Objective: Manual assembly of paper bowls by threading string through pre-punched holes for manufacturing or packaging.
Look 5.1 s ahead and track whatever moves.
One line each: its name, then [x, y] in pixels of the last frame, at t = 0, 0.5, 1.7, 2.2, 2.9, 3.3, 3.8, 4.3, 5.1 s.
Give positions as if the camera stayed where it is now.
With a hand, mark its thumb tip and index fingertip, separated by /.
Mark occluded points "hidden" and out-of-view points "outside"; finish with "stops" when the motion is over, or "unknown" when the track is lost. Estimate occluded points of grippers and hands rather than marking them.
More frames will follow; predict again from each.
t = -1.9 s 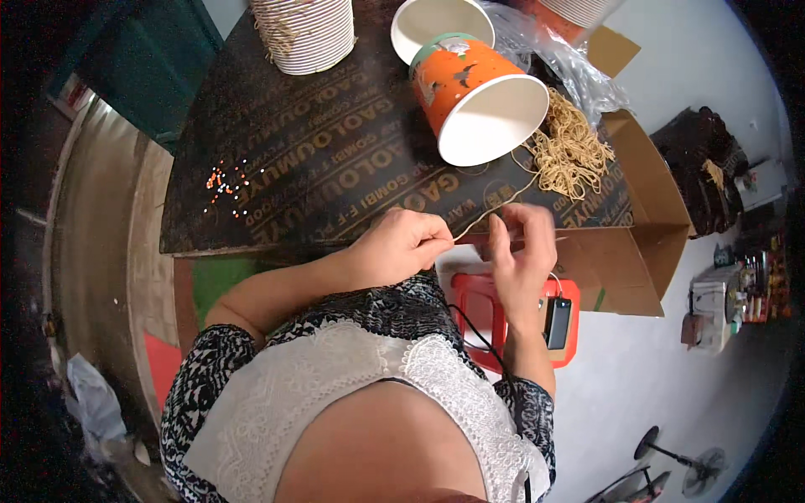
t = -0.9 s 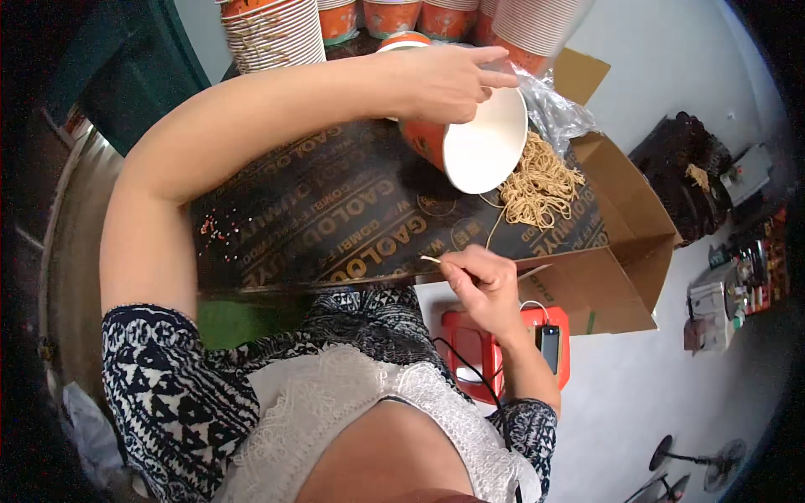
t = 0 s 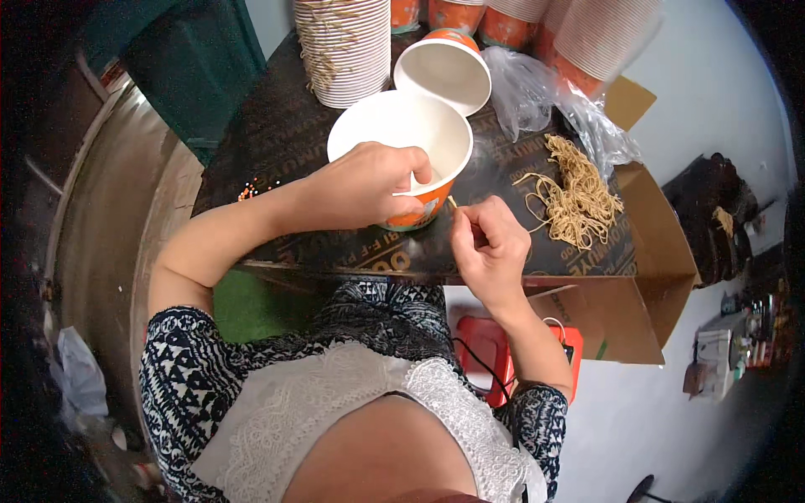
orange printed paper bowl: [402, 156] [408, 153] [417, 143] [415, 142] [417, 143] [412, 143] [413, 145] [417, 146] [412, 153]
piece of tan string: [484, 226] [479, 218] [481, 221] [481, 220] [483, 218] [462, 205] [512, 210] [460, 196] [488, 154]
left hand: [416, 206]/[419, 182] [386, 168]/[393, 163] [425, 174]/[430, 160] [435, 170]/[444, 165] [438, 180]/[444, 181] [432, 150]/[421, 162] [445, 154]/[430, 167] [452, 152]/[442, 164] [441, 178]/[432, 181]
right hand: [460, 217]/[462, 220] [465, 215]/[465, 214] [453, 201]/[459, 208] [451, 198]/[456, 205] [448, 192]/[454, 192] [449, 206]/[454, 201] [441, 198]/[444, 194] [454, 199]/[456, 191] [491, 167]/[486, 160]

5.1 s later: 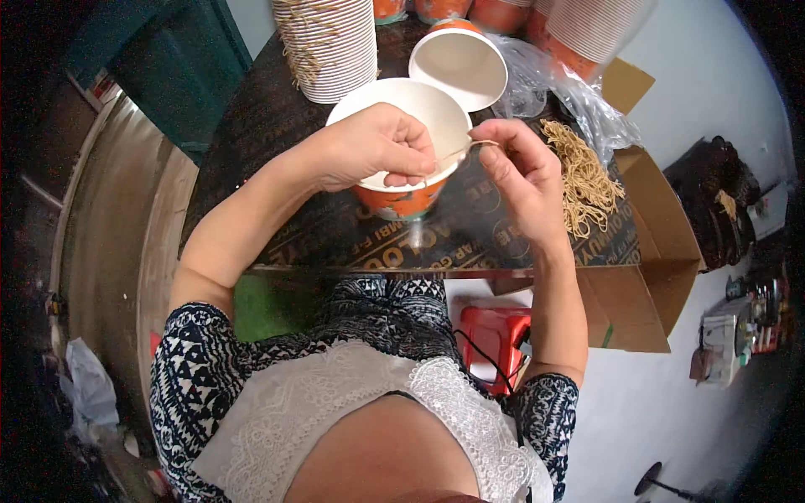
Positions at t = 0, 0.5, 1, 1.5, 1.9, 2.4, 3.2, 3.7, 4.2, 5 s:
orange printed paper bowl: [400, 146] [407, 145] [405, 147] [407, 145] [407, 137] [414, 134] stops
piece of tan string: [478, 142] [465, 134] [456, 145] [467, 155] [460, 151] [467, 152] [460, 165] [462, 168] [462, 159] [461, 160]
left hand: [430, 169]/[422, 173] [440, 171]/[432, 175] [430, 171]/[432, 170] [435, 182]/[436, 172] [429, 169]/[427, 160] [436, 171]/[433, 164] [434, 138]/[429, 143] [434, 135]/[429, 137] [441, 143]/[435, 141] [431, 138]/[425, 134]
right hand: [482, 155]/[476, 148] [455, 174]/[458, 166] [448, 190]/[447, 183] [456, 175]/[455, 170] [455, 175]/[446, 158] [449, 175]/[449, 170] [456, 197]/[455, 189] [452, 196]/[457, 194] [448, 191]/[459, 173] [454, 188]/[457, 171]

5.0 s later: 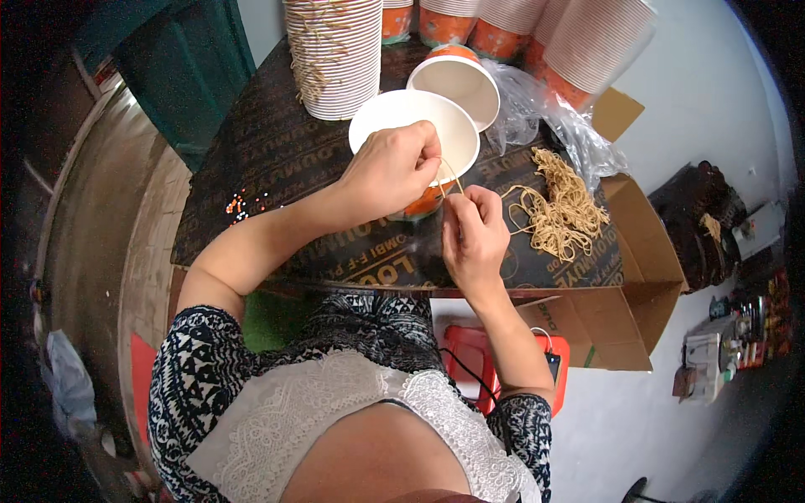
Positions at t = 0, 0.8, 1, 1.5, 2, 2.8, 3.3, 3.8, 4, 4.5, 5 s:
orange printed paper bowl: [414, 152] [421, 162] [423, 162] [431, 165] [432, 167] [430, 171] [431, 170] [382, 145] [407, 154] [421, 169] [429, 180]
piece of tan string: [458, 184] [450, 199] [451, 200] [452, 200] [448, 201] [449, 242] [464, 242] [443, 207] [464, 198] [493, 165] [494, 142]
left hand: [431, 161]/[425, 157] [429, 211]/[432, 206] [440, 203]/[440, 199] [435, 189]/[442, 186] [439, 205]/[432, 200] [428, 191]/[420, 193] [376, 133]/[403, 124] [419, 180]/[410, 160] [406, 147]/[424, 138] [382, 156]/[388, 154] [419, 154]/[426, 152]
right hand: [449, 211]/[454, 195] [449, 202]/[452, 199] [448, 204]/[452, 200] [450, 206]/[448, 202] [444, 214]/[448, 204] [470, 276]/[464, 266] [480, 266]/[478, 257] [449, 270]/[442, 264] [472, 257]/[467, 249] [514, 198]/[511, 176] [473, 176]/[480, 148]

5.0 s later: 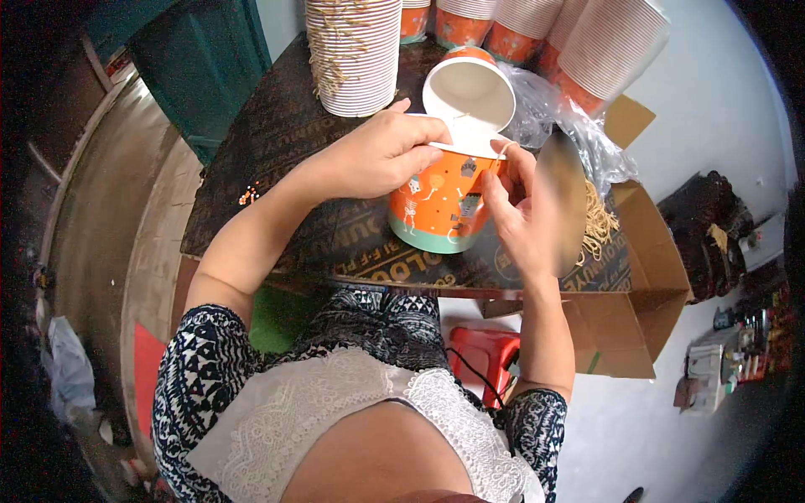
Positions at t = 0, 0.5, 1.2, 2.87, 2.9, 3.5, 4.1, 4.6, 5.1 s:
orange printed paper bowl: [443, 182] [447, 182] [425, 174] [441, 177] stops
piece of tan string: [508, 146] [514, 150] [485, 201] [499, 208] [500, 209] [501, 213] [495, 214] [481, 237] [479, 224]
left hand: [434, 155]/[441, 154] [439, 166]/[462, 162] [427, 220]/[438, 214] [329, 198]/[337, 174] [348, 212]/[354, 196] [446, 249]/[443, 244] [461, 253]/[459, 259] [454, 253]/[447, 255] [445, 257]/[432, 262]
right hand: [487, 179]/[494, 151] [479, 183]/[501, 155] [446, 232]/[474, 202] [499, 242]/[505, 217] [494, 245]/[501, 219] [492, 256]/[489, 236] [500, 243]/[498, 229] [522, 227]/[525, 226] [461, 257]/[461, 255]

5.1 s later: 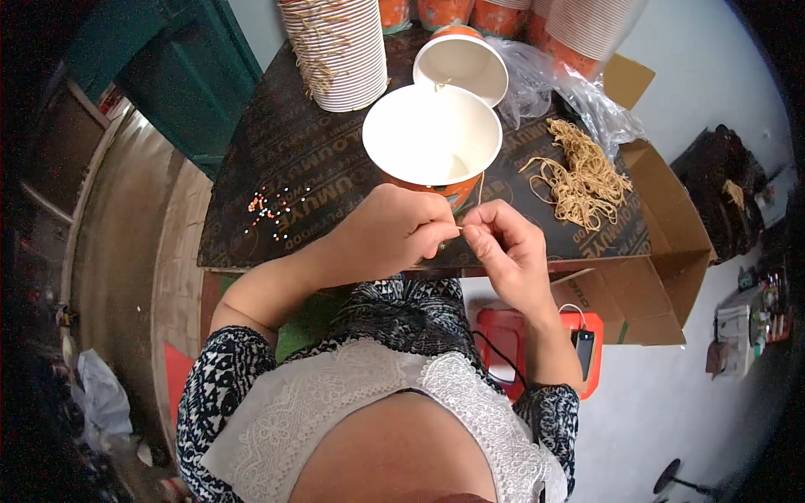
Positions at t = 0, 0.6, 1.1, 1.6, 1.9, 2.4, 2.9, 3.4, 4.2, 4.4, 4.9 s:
orange printed paper bowl: [431, 146] [431, 146] [431, 146] [425, 154] [426, 160] [425, 160] [424, 160] [426, 160] [407, 155] stops
piece of tan string: [481, 194] [478, 193] [475, 193] [476, 194] [476, 195] [476, 198] [475, 198] [476, 199] [479, 150] [471, 155] [461, 170]
left hand: [449, 231]/[437, 238] [447, 214]/[431, 246] [425, 219]/[420, 223] [419, 199]/[417, 193] [430, 193]/[432, 184] [429, 188]/[437, 189] [434, 197]/[446, 196] [444, 203]/[443, 206] [428, 178]/[418, 186] [432, 179]/[422, 188] [442, 182]/[442, 181]
right hand: [467, 229]/[467, 229] [455, 229]/[456, 228] [450, 232]/[451, 232] [460, 224]/[463, 226] [464, 220]/[468, 220] [456, 221]/[463, 222] [456, 216]/[462, 217] [453, 216]/[461, 212] [474, 138]/[467, 126] [466, 148]/[458, 139] [477, 164]/[465, 146]

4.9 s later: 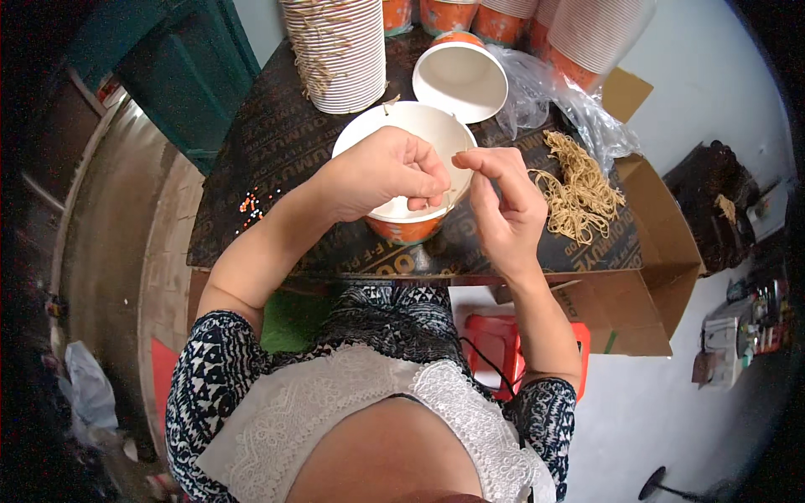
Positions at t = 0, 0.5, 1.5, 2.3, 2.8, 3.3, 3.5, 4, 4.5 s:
piece of tan string: [460, 182] [440, 157] [446, 156] [443, 143] [445, 161] [448, 162] [454, 158] [417, 142] [417, 172]
left hand: [441, 194]/[441, 193] [449, 196]/[444, 200] [450, 203]/[447, 197] [447, 201]/[453, 182] [451, 195]/[449, 188] [439, 199]/[448, 183] [438, 194]/[451, 170] [437, 190]/[437, 181] [417, 151]/[421, 141]
right hand: [476, 177]/[467, 159] [479, 173]/[466, 147] [461, 212]/[466, 205] [459, 210]/[459, 197] [448, 209]/[456, 207] [455, 204]/[457, 201] [460, 195]/[456, 191] [458, 208]/[463, 205] [456, 236]/[458, 227]

